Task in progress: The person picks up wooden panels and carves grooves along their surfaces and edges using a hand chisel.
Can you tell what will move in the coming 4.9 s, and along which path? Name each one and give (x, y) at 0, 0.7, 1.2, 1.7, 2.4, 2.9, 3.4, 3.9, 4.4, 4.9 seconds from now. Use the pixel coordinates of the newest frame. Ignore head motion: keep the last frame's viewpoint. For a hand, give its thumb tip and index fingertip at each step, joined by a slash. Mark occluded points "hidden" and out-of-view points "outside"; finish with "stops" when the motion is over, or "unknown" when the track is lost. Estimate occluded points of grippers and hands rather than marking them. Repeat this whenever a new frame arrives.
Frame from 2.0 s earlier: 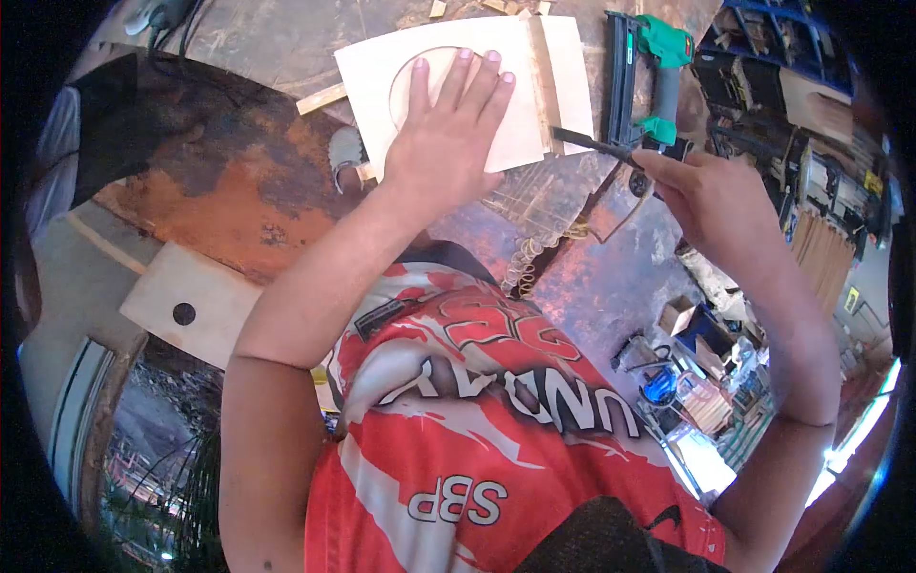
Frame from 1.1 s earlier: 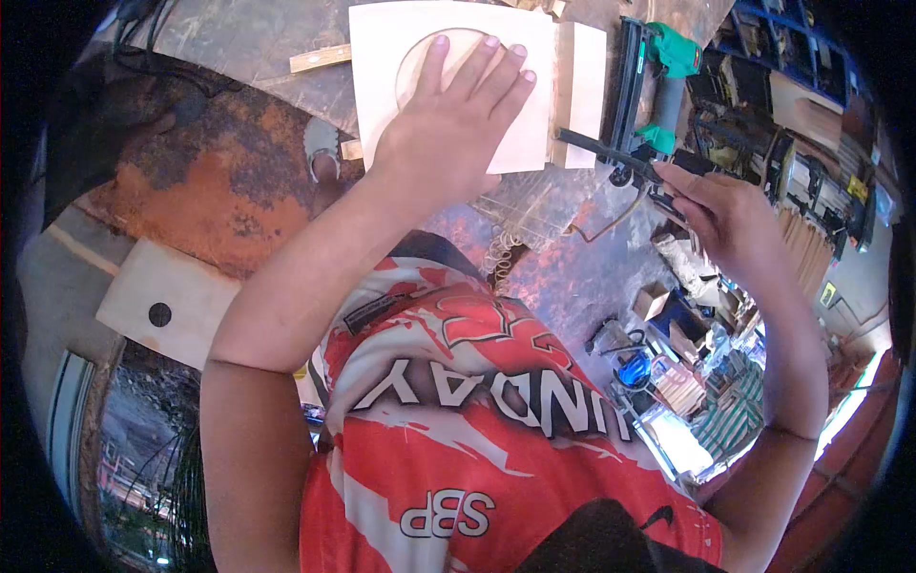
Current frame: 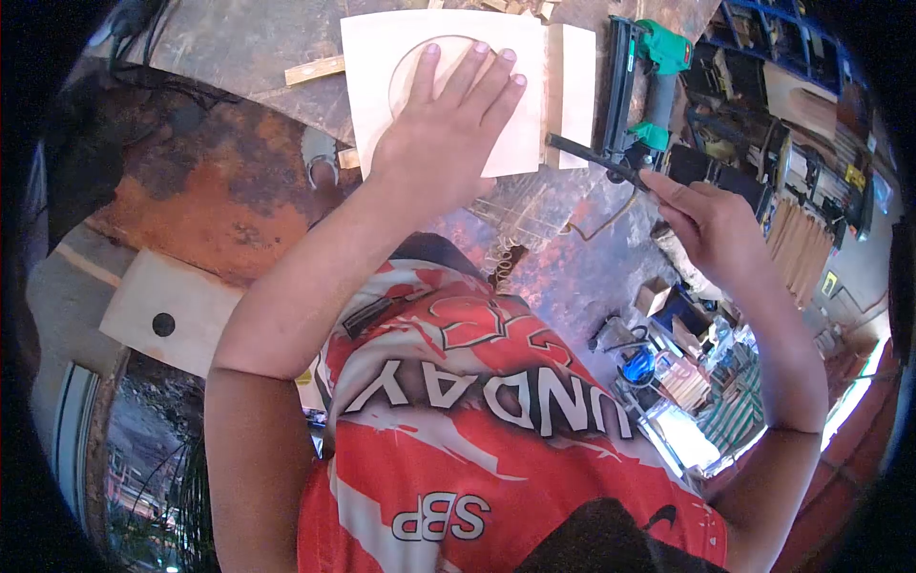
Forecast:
hand chisel with dark blade: (621, 170) (625, 178) (631, 186) (621, 193) (625, 192) (625, 188) (626, 187) (630, 190) (623, 196) (623, 201)
right hand: (671, 206)/(650, 170) (668, 214)/(648, 178) (672, 221)/(653, 183) (659, 228)/(644, 193) (663, 227)/(647, 190) (666, 218)/(648, 187) (663, 217)/(646, 185) (667, 221)/(647, 190) (655, 226)/(638, 194) (653, 227)/(637, 196)

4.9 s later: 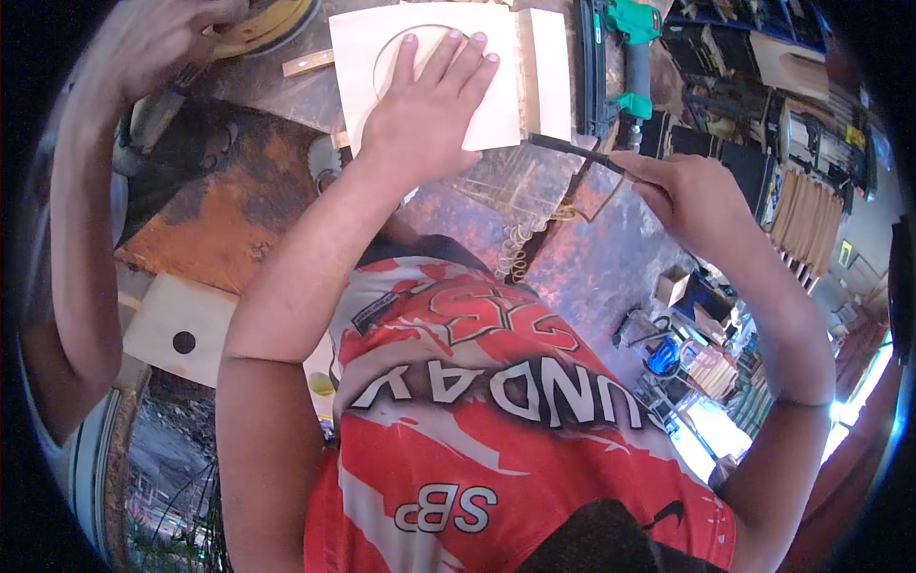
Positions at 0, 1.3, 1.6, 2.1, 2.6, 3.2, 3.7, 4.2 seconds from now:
grooved wooden panel with round recess: hidden (549, 97) (624, 189) (455, 160) (479, 161) (485, 179) (470, 170) (472, 171)
hand chisel with dark blade: (604, 160) (591, 246) (630, 228) (559, 235) (548, 231) (556, 250) (557, 240) (556, 241)
right hand: (637, 181)/(618, 154) (593, 281)/(599, 252) (621, 252)/(618, 235) (565, 271)/(565, 249) (556, 271)/(565, 239) (559, 288)/(564, 261) (562, 276)/(564, 250) (561, 276)/(566, 249)

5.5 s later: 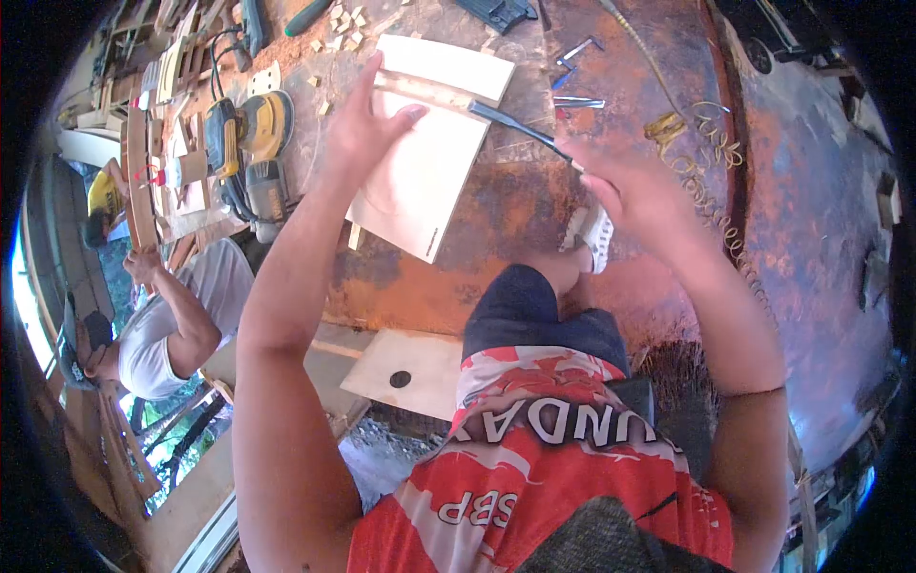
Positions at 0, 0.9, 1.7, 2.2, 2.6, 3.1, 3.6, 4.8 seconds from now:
left hand: (411, 107)/(373, 53) (419, 110)/(377, 53) (451, 134)/(443, 43) (458, 137)/(450, 39) (456, 141)/(450, 42) (453, 127)/(446, 34) (452, 129)/(440, 35) (451, 124)/(435, 30)
right hand: (589, 175)/(562, 141) (585, 178)/(560, 141) (599, 190)/(577, 152) (581, 185)/(557, 140) (584, 201)/(562, 157) (587, 186)/(565, 143) (580, 178)/(559, 134) (588, 174)/(563, 135)

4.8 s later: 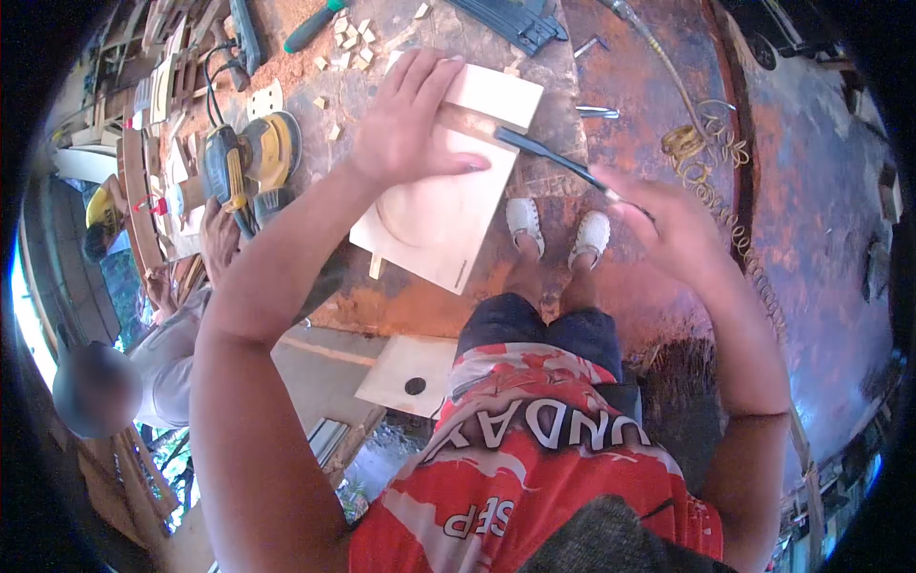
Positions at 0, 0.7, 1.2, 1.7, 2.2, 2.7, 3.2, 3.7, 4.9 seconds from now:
hand chisel with dark blade: (572, 166) (587, 142) (435, 131) (439, 120) (434, 120) (452, 104) (453, 106) (448, 100) (427, 97)
left hand: (477, 156)/(459, 54) (473, 153)/(453, 57) (465, 163)/(449, 71) (461, 149)/(429, 67) (463, 153)/(433, 66) (467, 150)/(433, 63) (462, 155)/(434, 73) (462, 149)/(433, 64) (471, 147)/(438, 65)
right hand: (619, 212)/(596, 171) (669, 177)/(629, 130) (463, 104)/(451, 101) (452, 97)/(456, 90) (443, 76)/(444, 87) (471, 63)/(456, 74) (475, 62)/(459, 69) (466, 53)/(454, 62) (438, 53)/(430, 64)

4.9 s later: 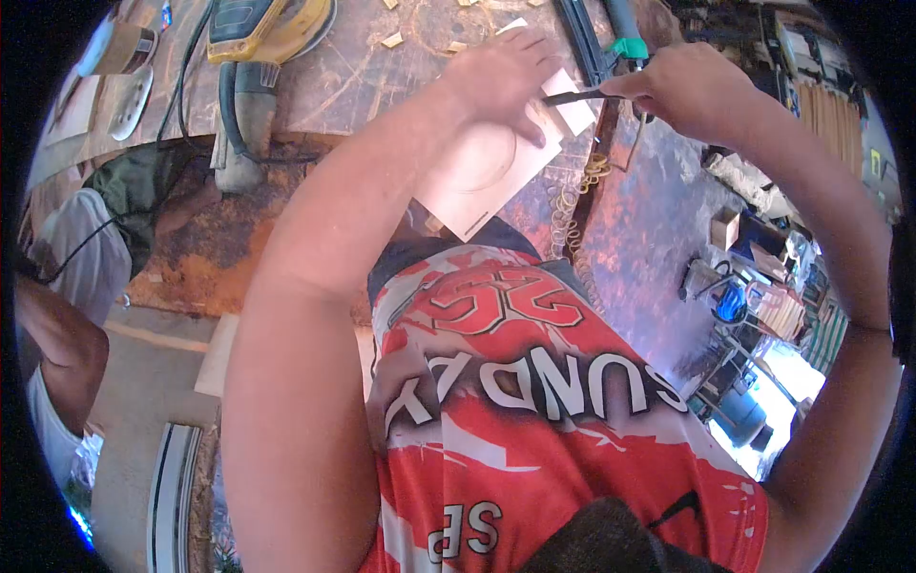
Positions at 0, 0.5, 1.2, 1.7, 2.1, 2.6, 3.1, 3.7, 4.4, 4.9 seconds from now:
grooved wooden panel with round recess: (497, 129) (495, 129) (495, 128) (495, 128) (496, 128) (500, 128) (500, 127) (499, 126) (522, 121) (518, 121)
hand chisel with dark blade: (595, 95) (595, 93) (598, 95) (601, 100) (601, 105) (598, 94) (600, 91) (593, 177) (567, 143) (583, 163)
right hand: (650, 96)/(615, 81) (641, 93)/(608, 81) (650, 94)/(617, 82) (651, 102)/(615, 86) (645, 112)/(612, 96) (643, 92)/(608, 74) (643, 87)/(615, 67) (608, 204)/(603, 179) (583, 181)/(579, 148) (595, 196)/(594, 165)

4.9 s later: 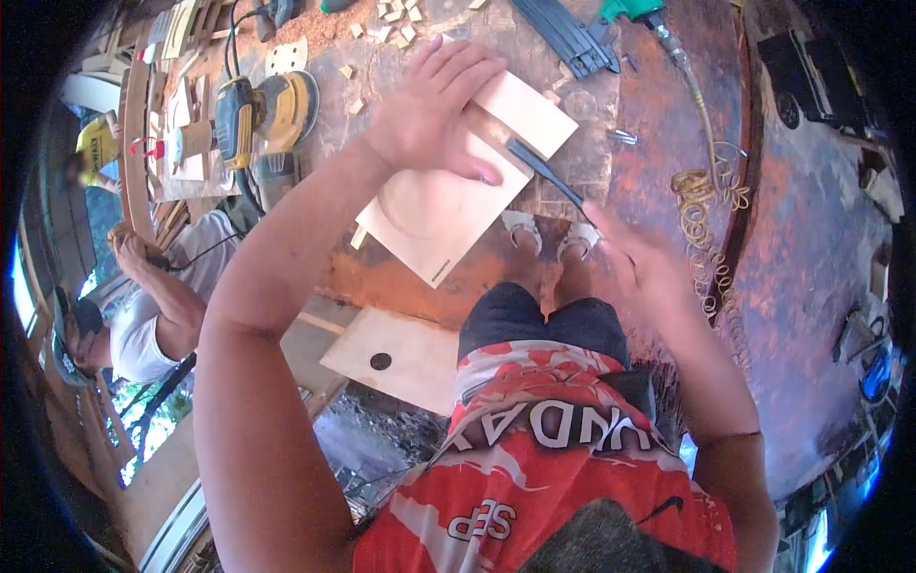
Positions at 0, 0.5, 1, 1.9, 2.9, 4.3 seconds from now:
hand chisel with dark blade: (570, 195) (553, 179) (626, 228) (666, 308) (668, 330) (574, 245)
left hand: (489, 172)/(500, 59) (487, 174)/(499, 55) (487, 168)/(495, 52) (535, 152)/(506, 126) (469, 145)/(407, 113) (427, 163)/(392, 111)
right hand: (600, 239)/(584, 195) (590, 229)/(573, 185) (654, 280)/(644, 238) (675, 350)/(679, 306) (669, 377)/(678, 329) (590, 284)/(591, 237)

